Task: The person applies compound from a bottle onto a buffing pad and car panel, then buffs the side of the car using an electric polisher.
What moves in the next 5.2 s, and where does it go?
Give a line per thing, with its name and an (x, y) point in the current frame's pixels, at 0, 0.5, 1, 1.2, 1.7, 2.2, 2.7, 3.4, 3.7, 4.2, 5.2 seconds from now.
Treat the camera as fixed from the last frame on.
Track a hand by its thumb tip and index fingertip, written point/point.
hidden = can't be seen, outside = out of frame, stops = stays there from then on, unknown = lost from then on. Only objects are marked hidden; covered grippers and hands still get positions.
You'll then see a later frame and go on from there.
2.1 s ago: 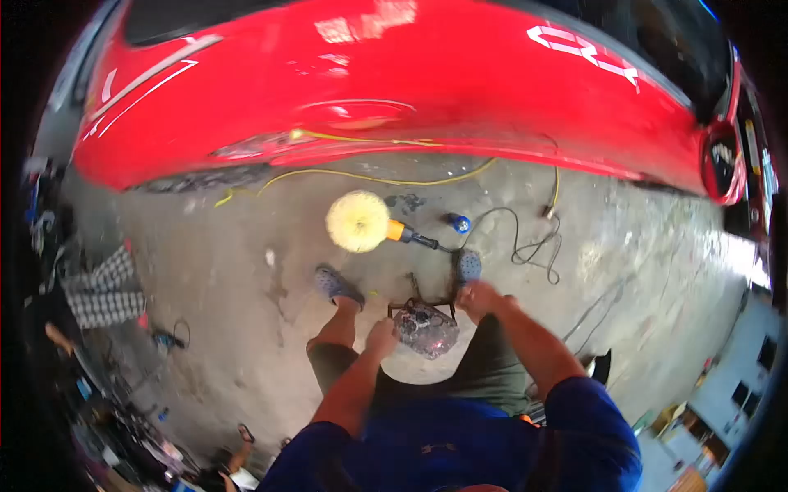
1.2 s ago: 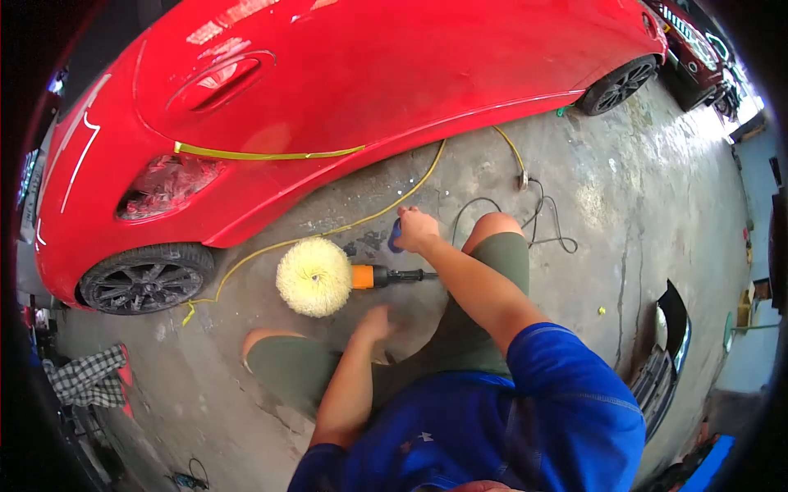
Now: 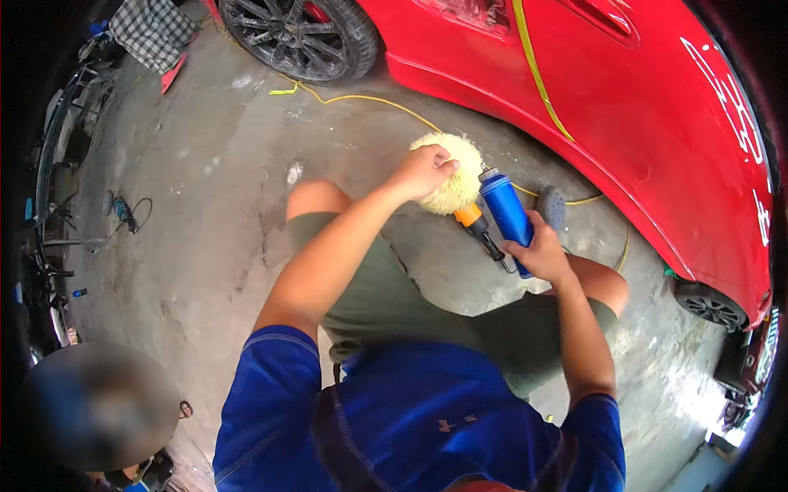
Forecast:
blue compound bottle: (508, 219) (535, 181) (517, 167) (521, 176) (529, 179) (513, 163) (534, 167) (548, 173) (548, 172) (553, 173) (579, 190)
left hand: (454, 165)/(446, 159) (447, 154)/(440, 150) (474, 164)/(476, 157) (482, 168)/(481, 162) (494, 171)/(493, 168) (456, 124)/(472, 129) (473, 145)/(481, 147) (470, 159)/(482, 156) (471, 160)/(481, 157) (460, 142)/(467, 136) (452, 109)/(423, 98)
right hand: (506, 246)/(523, 215) (520, 181)/(537, 171) (528, 178)/(529, 151) (533, 185)/(532, 156) (543, 191)/(543, 157) (507, 173)/(551, 146) (511, 158)/(536, 147) (546, 161)/(555, 159) (546, 160)/(554, 159) (560, 157)/(563, 161) (603, 185)/(589, 184)

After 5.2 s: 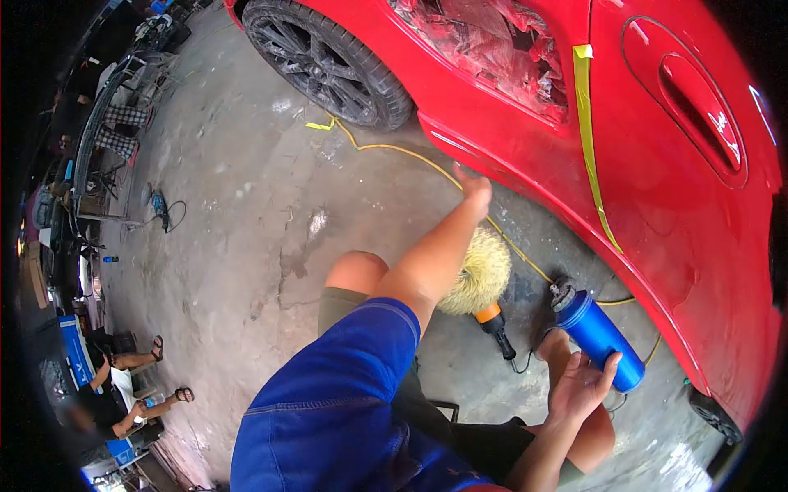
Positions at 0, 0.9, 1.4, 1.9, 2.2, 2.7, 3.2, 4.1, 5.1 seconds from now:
blue compound bottle: (598, 338) (612, 357) (512, 455) (458, 474) (463, 483) outside outside outside (553, 362)
left hand: (486, 183)/(455, 162) (508, 248)/(507, 230) (434, 401)/(451, 385) (386, 413)/(408, 394) (392, 421)/(414, 406) (411, 427)/(432, 422) (485, 484)/(507, 486) (450, 464)/(476, 447) (422, 443)/(439, 416)
right hand: (622, 357)/(611, 339) (636, 387)/(625, 358) (515, 484)/(546, 447) (439, 489)/(492, 467) outside/(498, 480) outside outside outside (578, 372)/(569, 341)

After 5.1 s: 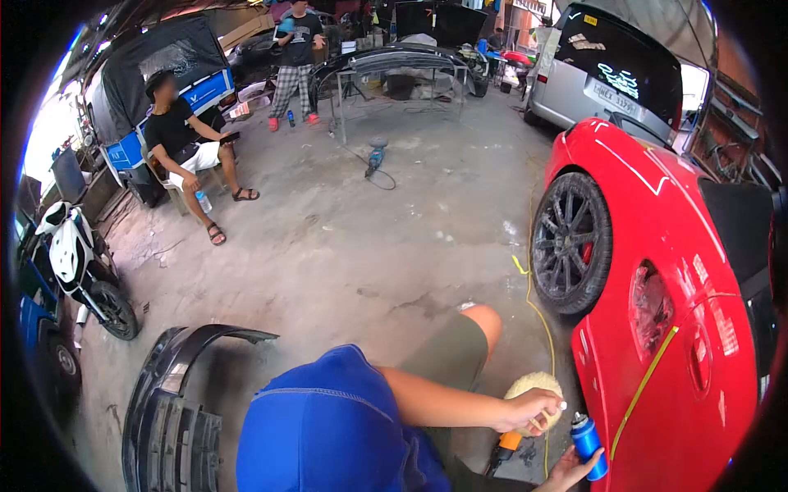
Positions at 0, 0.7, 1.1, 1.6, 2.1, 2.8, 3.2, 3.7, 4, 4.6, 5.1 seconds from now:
blue compound bottle: (589, 446) outside outside outside outside (595, 481) (604, 471) (598, 475) (596, 474) (596, 470) (593, 460)
left hand: (554, 414)/(561, 411) (583, 392)/(585, 386) (598, 412)/(599, 391) (594, 443)/(592, 420) (594, 418)/(585, 397) (587, 393)/(591, 375) (572, 433)/(577, 436) (569, 438)/(575, 439) (568, 435)/(573, 438) (590, 387)/(588, 371) (589, 384)/(583, 365)
right hand: (605, 448)/(599, 442) outside outside outside outside (606, 489)/(598, 483) (602, 465)/(610, 474) (598, 471)/(606, 476) (597, 471)/(603, 474) (601, 466)/(600, 474) (598, 457)/(596, 465)

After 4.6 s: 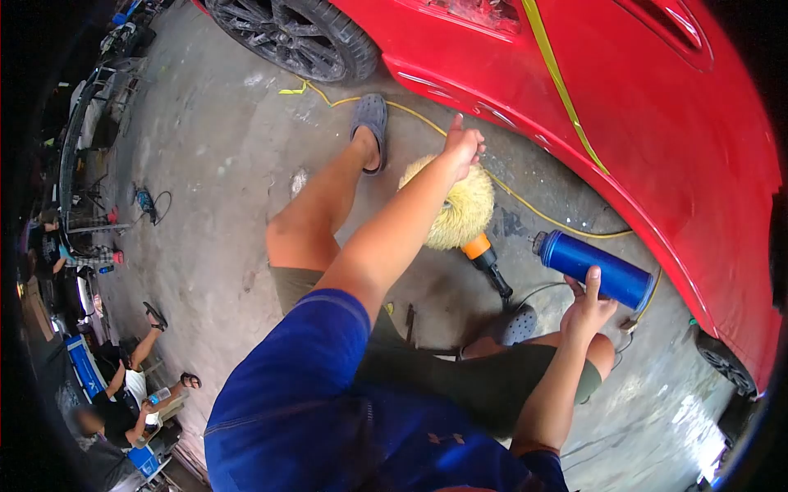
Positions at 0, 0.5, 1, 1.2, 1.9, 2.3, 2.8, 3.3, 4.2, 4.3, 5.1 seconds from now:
blue compound bottle: (595, 269) (569, 212) (555, 196) (565, 202) (625, 321) (591, 377) (530, 315) (523, 283) (633, 318) (642, 324) (625, 351)
left hand: (481, 137)/(459, 116) (479, 122)/(450, 107) (430, 104)/(397, 93) (487, 121)/(457, 99) (448, 213)/(431, 176) (431, 238)/(423, 215) (344, 280)/(315, 252) (284, 323)/(301, 326) (328, 290)/(304, 270) (332, 291)/(308, 273) (331, 288)/(295, 272)
right hand: (597, 267)/(607, 262) (582, 244)/(590, 241) (575, 236)/(585, 233) (579, 240)/(586, 238) (623, 284)/(609, 273) (621, 306)/(602, 289) (559, 246)/(546, 245) (536, 248)/(542, 252) (626, 308)/(639, 313) (635, 317)/(649, 323) (623, 328)/(646, 308)

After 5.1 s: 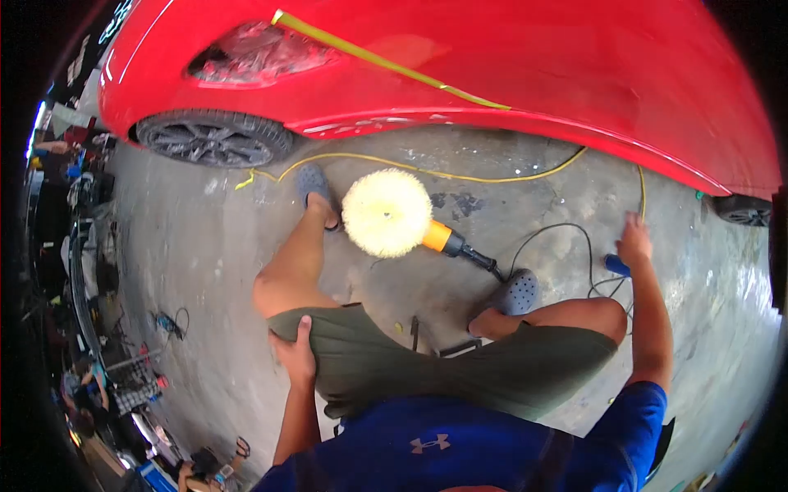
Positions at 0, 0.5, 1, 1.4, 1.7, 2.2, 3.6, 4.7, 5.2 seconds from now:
orange electric polisher with wool pad: (425, 231) (422, 230) (370, 244) (369, 334) (399, 338) (412, 229) (441, 169) (427, 168) (473, 173)
left hand: (305, 319)/(280, 319) (280, 295)/(265, 308) (286, 309)/(243, 300) (344, 326)/(340, 319) (383, 316)/(383, 318) (397, 200)/(399, 214) (419, 155)/(419, 161) (404, 156)/(406, 161) (448, 162)/(449, 167)
right hand: (618, 244)/(630, 213) (431, 254)/(436, 220) (413, 261)/(407, 252) (445, 337)/(429, 304) (490, 350)/(476, 299) (496, 267)/(497, 215) (514, 189)/(513, 174) (501, 181)/(500, 170) (548, 190)/(548, 179)

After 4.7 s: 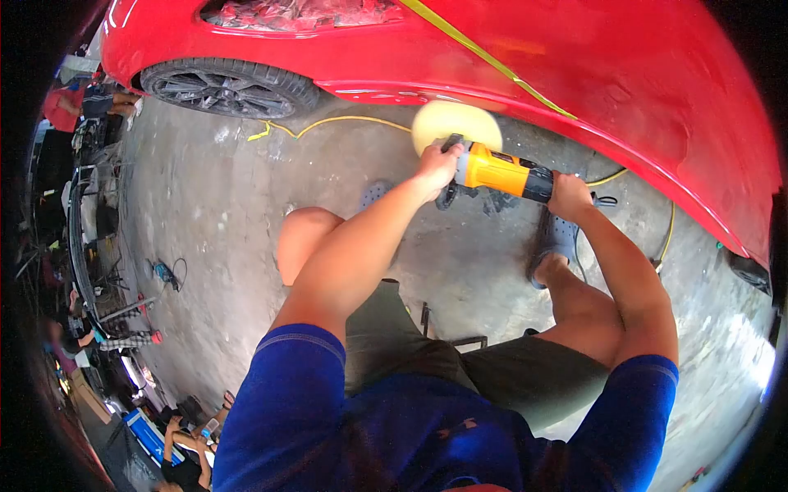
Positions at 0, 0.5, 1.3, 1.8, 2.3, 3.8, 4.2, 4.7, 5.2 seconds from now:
orange electric polisher with wool pad: (485, 167) (533, 183) (430, 275) (417, 261) (438, 256) (534, 195) (489, 171) (382, 147) (354, 148)
left hand: (460, 145)/(460, 150) (505, 161)/(503, 165) (401, 237)/(389, 260) (385, 229)/(375, 253) (422, 218)/(420, 235) (516, 179)/(515, 192) (458, 159)/(459, 167) (354, 138)/(356, 147) (322, 136)/(327, 144)
right hand: (557, 196)/(557, 184) (600, 219)/(602, 207) (520, 335)/(523, 280) (501, 295)/(501, 256) (490, 318)/(515, 264) (582, 248)/(598, 207) (551, 212)/(561, 174) (442, 176)/(449, 142) (409, 175)/(417, 137)

